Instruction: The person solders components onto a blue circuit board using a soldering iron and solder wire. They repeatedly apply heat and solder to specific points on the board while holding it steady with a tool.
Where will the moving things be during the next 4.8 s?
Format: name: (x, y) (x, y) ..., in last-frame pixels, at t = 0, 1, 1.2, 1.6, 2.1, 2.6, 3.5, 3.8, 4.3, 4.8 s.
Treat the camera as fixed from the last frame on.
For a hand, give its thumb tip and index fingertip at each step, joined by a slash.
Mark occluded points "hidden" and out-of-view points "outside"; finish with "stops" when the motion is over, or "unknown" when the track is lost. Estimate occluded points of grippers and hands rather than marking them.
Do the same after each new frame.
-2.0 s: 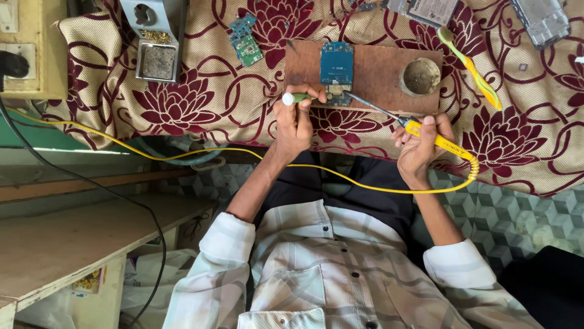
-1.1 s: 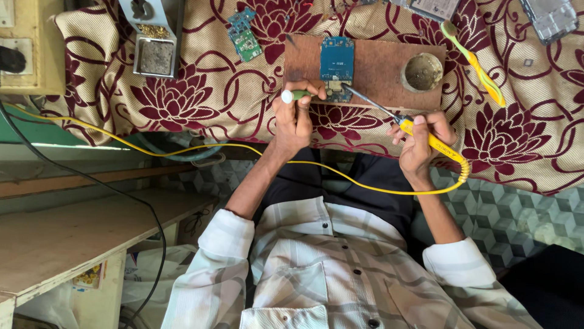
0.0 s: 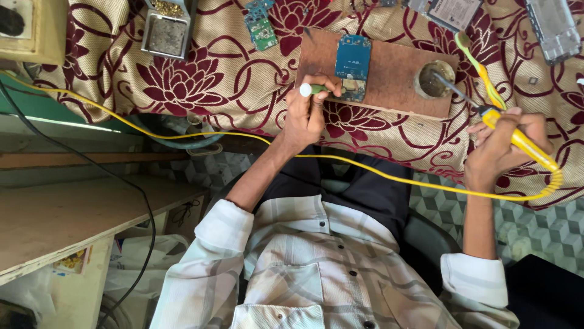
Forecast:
yellow soldering iron: (502, 126) (428, 134) (426, 136) (422, 138) (423, 140) (415, 145) (401, 154) (399, 152) (402, 150) (392, 150)
right hand: (518, 109)/(505, 125) (432, 130)/(433, 125) (429, 132)/(430, 130) (421, 134)/(424, 138) (422, 135)/(425, 134) (416, 139)/(418, 138) (400, 149)/(408, 154) (399, 149)/(407, 153) (399, 145)/(410, 147) (386, 144)/(400, 145)

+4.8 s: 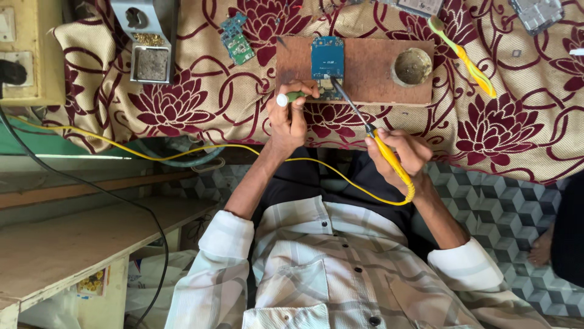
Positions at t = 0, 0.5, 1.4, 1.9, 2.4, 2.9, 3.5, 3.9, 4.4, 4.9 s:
yellow soldering iron: (377, 142) (406, 129) (412, 130) (409, 131) (398, 141) (445, 118) (502, 115) (468, 122) (475, 116) (419, 119)
right hand: (370, 137)/(384, 136) (397, 130)/(408, 118) (409, 120)/(412, 128) (408, 119)/(411, 134) (400, 126)/(405, 144) (446, 119)/(458, 113) (502, 114)/(509, 107) (466, 117)/(470, 110) (475, 113)/(480, 105) (420, 119)/(419, 108)

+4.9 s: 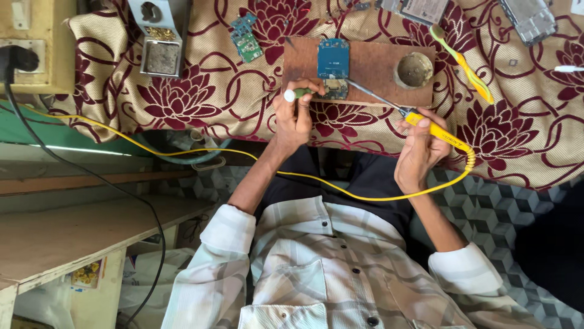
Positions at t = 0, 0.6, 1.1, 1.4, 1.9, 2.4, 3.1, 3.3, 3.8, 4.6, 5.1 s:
yellow soldering iron: (422, 122) (422, 120) (418, 126) (416, 127) (416, 114) (404, 82) (393, 70) (394, 61) (410, 96) (406, 99) (403, 107)
right hand: (423, 121)/(422, 111) (425, 118)/(420, 118) (418, 122)/(415, 122) (414, 122)/(416, 122) (411, 103)/(416, 112) (389, 68)/(398, 91) (391, 61)/(402, 73) (416, 45)/(423, 60) (408, 80)/(413, 97) (404, 84)/(408, 99) (400, 92)/(404, 103)

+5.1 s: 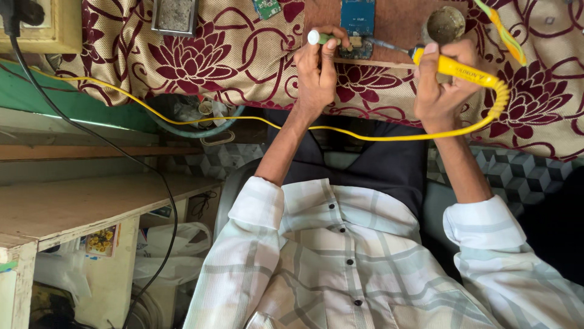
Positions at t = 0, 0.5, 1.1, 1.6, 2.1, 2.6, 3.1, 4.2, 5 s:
yellow soldering iron: (433, 61) (433, 73) (435, 80) (439, 46) (440, 44) (476, 65) (530, 68) (451, 90) (432, 89)
left hand: (332, 38)/(341, 38) (331, 38)/(342, 39) (336, 34)/(343, 34) (322, 30)/(333, 29) (327, 31)/(335, 31) (327, 37)/(337, 39) (329, 42)/(338, 40) stops
right hand: (432, 44)/(436, 57) (432, 60)/(436, 73) (435, 63)/(436, 77) (436, 27)/(441, 52) (438, 26)/(440, 50) (483, 51)/(482, 69) (552, 52)/(533, 70) (464, 89)/(448, 84) (437, 75)/(433, 85)

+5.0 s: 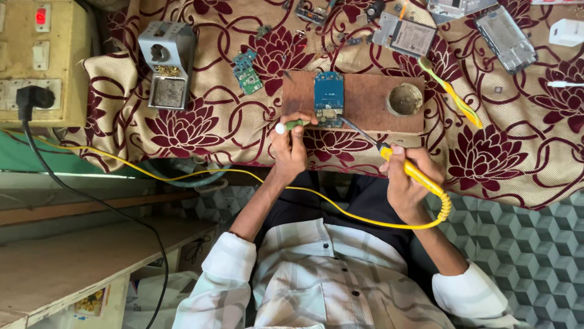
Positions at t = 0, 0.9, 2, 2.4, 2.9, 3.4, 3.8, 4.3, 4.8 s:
yellow soldering iron: (394, 158) (398, 131) (394, 131) (392, 138) (396, 142) (401, 143) (401, 139) (397, 133) (389, 162)
green screwdriver with white cap: (292, 124) (296, 110) stops
left hand: (300, 122)/(306, 117) (280, 118)/(301, 111) (231, 209)/(225, 211) (210, 164)/(207, 160) (214, 152)/(208, 147) (212, 153)/(203, 147) (202, 159)/(190, 152) (218, 243)/(218, 215) outside
right hand: (397, 147)/(395, 154) (389, 115)/(401, 133) (388, 116)/(402, 138) (386, 120)/(399, 142) (388, 129)/(393, 148) (391, 132)/(394, 137) (392, 127)/(395, 136) (387, 121)/(393, 133) (387, 149)/(388, 161)

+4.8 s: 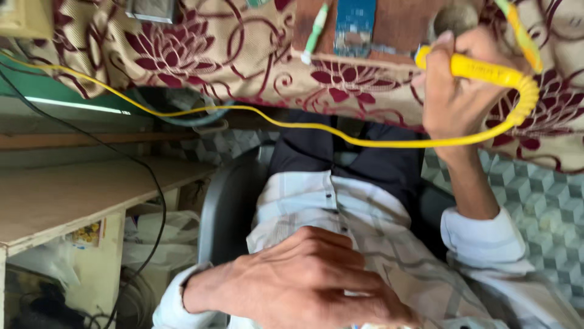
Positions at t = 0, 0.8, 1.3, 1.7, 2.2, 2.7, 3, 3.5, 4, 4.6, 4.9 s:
yellow soldering iron: (443, 62) (459, 34) (458, 33) (439, 35) (471, 15) outside outside outside outside outside (465, 1)
green screwdriver with white cap: (318, 26) (318, 26) (318, 26) (318, 26) (318, 26) outside (313, 7) (334, 81) (321, 114) (293, 85) (297, 51)
blue circuit board: (355, 25) (355, 25) (355, 25) (355, 25) (355, 25) (355, 25) (355, 25) (355, 25) (355, 25) outside outside
small white paper cup: hidden hidden (247, 176) (185, 84) hidden hidden hidden (182, 81) stops
left hand: (357, 326)/(382, 310) outside/(364, 328) (237, 200)/(257, 170) (200, 84)/(187, 70) (220, 118)/(209, 108) (327, 26)/outside outside (348, 80)/(323, 57) (334, 103)/(321, 82) (306, 87)/(287, 83) (306, 64)/(292, 63)
right hand: (444, 41)/(441, 61) (455, 33)/(489, 21) (460, 4)/(458, 28) (435, 1)/(440, 35) outside/(475, 10) outside outside outside outside outside outside

